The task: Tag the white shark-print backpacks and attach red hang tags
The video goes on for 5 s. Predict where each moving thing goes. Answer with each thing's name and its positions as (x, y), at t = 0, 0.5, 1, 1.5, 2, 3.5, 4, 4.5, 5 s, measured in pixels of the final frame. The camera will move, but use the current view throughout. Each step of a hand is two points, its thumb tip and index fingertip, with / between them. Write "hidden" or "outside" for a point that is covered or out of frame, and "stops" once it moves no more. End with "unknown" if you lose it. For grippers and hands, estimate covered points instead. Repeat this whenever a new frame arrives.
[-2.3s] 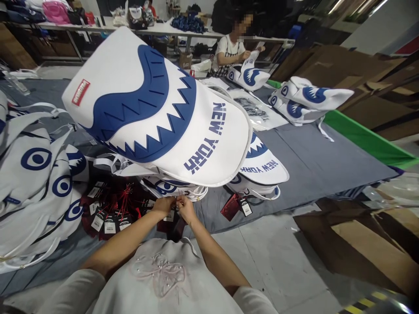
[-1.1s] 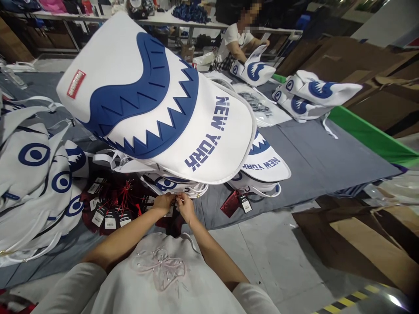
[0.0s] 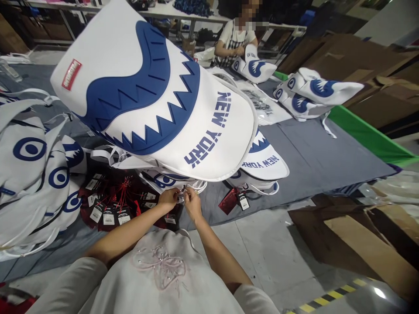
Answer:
red hang tag with barcode label: (172, 216) (172, 216) (174, 210) (171, 205) (173, 207) (171, 205) (171, 203) (173, 205) (173, 207)
left hand: (181, 192)/(180, 193) (188, 192)/(184, 194) (175, 190)/(171, 188) (176, 189)/(175, 189) (185, 194)/(183, 194) (179, 194)/(179, 196) (177, 192)/(178, 195) (176, 193)/(177, 193) (180, 194)/(179, 196)
right hand: (187, 194)/(185, 189) (198, 184)/(199, 187) (195, 182)/(194, 185) (183, 186)/(185, 188) (185, 185)/(186, 188) (181, 197)/(181, 198) (180, 195)/(180, 195) (180, 195)/(178, 193) (182, 194)/(181, 189)

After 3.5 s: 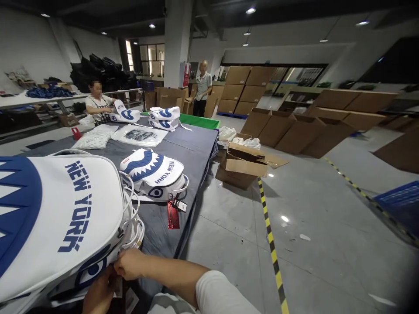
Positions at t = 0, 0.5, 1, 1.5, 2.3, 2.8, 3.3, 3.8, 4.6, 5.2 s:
red hang tag with barcode label: (119, 292) (115, 291) (123, 289) (127, 290) (130, 291) (130, 292) (131, 291) (138, 291) (143, 294) (143, 294)
left hand: (116, 272)/(119, 273) (112, 273)/(117, 274) (113, 273)/(116, 271) (115, 271)/(117, 273) (117, 272)/(119, 272) (115, 272)/(118, 272) (115, 273)/(118, 273) (118, 268)/(120, 270) outside outside
right hand: (118, 274)/(120, 274) (116, 272)/(118, 271) (117, 271)/(114, 272) (117, 268)/(113, 265) (119, 265)/(114, 262) (118, 266)/(114, 263) (118, 266)/(114, 265) (119, 264)/(116, 265) outside outside

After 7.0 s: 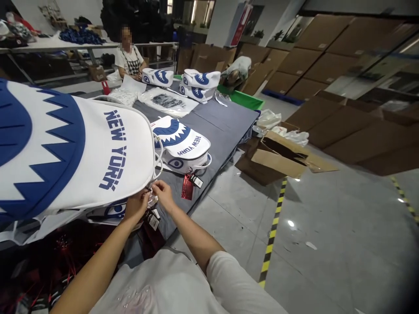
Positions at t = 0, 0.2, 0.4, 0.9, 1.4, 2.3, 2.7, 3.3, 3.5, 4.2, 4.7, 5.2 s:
red hang tag with barcode label: (151, 202) (154, 204) (147, 211) (151, 204) (146, 208) (146, 207) (146, 209) (147, 209) (147, 209) (147, 209) (151, 210) (151, 210)
left hand: (147, 195)/(150, 194) (149, 205)/(146, 193) (142, 204)/(139, 196) (143, 206)/(148, 203) (142, 200)/(144, 199) stops
right hand: (152, 183)/(155, 186) (162, 173)/(161, 178) (155, 176)/(156, 179) (148, 183)/(148, 186) (145, 195)/(145, 197) (147, 196)/(144, 198) (144, 197)/(145, 200) (145, 200)/(146, 200) (145, 199)/(146, 201) (144, 197)/(141, 195) (147, 195)/(142, 194) (146, 195)/(145, 195)

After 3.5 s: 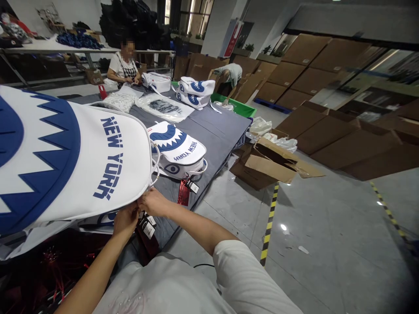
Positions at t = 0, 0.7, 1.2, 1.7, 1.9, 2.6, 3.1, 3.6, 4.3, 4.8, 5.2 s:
red hang tag with barcode label: hidden hidden hidden hidden hidden hidden hidden hidden (61, 270) (70, 276) (107, 246)
left hand: (138, 208)/(141, 207) (140, 207)/(142, 206) (139, 206)/(141, 206) (138, 207)/(141, 207) (137, 207)/(140, 205) (137, 208)/(140, 207) (138, 207)/(141, 206) (115, 227)/(116, 220) (53, 260)/(48, 258) (47, 259)/(45, 256) (99, 241)/(103, 236)
right hand: (141, 206)/(142, 208) (140, 204)/(137, 202) (142, 201)/(137, 201) (142, 202)/(141, 202) (142, 203)/(141, 203) (141, 203)/(141, 203) (139, 204)/(141, 203) (143, 205)/(146, 200) (56, 282)/(62, 280) (65, 285)/(79, 281) (106, 251)/(115, 255)

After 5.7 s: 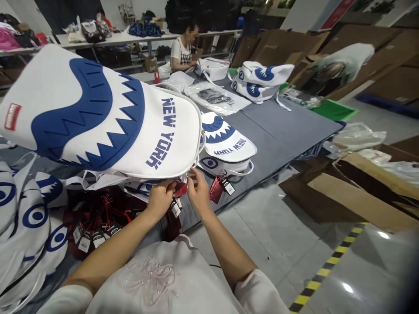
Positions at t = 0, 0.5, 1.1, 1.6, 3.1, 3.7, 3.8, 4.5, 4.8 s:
left hand: (171, 186)/(175, 184) (181, 178)/(184, 177) (170, 187)/(170, 182) (176, 189)/(183, 187) (176, 186)/(181, 183) stops
right hand: (188, 181)/(185, 173) (184, 171)/(183, 172) (199, 162)/(198, 165) (184, 181)/(182, 184) (182, 179)/(179, 183) stops

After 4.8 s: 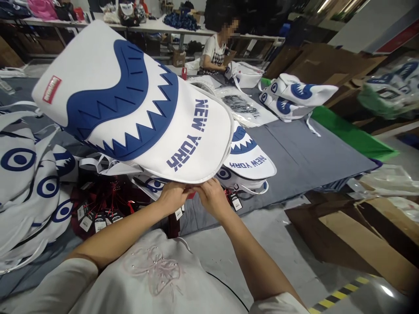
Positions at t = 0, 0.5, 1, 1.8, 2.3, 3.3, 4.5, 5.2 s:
bunch of red hang tags: (103, 208) (103, 208) (103, 208) (103, 208) (103, 208) (103, 208) (46, 284) outside
red hang tag with barcode label: (191, 194) (190, 193) (191, 186) (196, 183) (195, 183) (193, 183) (184, 190) hidden
left hand: (189, 188)/(191, 185) (189, 189)/(192, 186) (193, 187)/(194, 181) (187, 188)/(193, 186) (191, 189)/(192, 185) (184, 195)/(183, 186) outside/(11, 268) outside

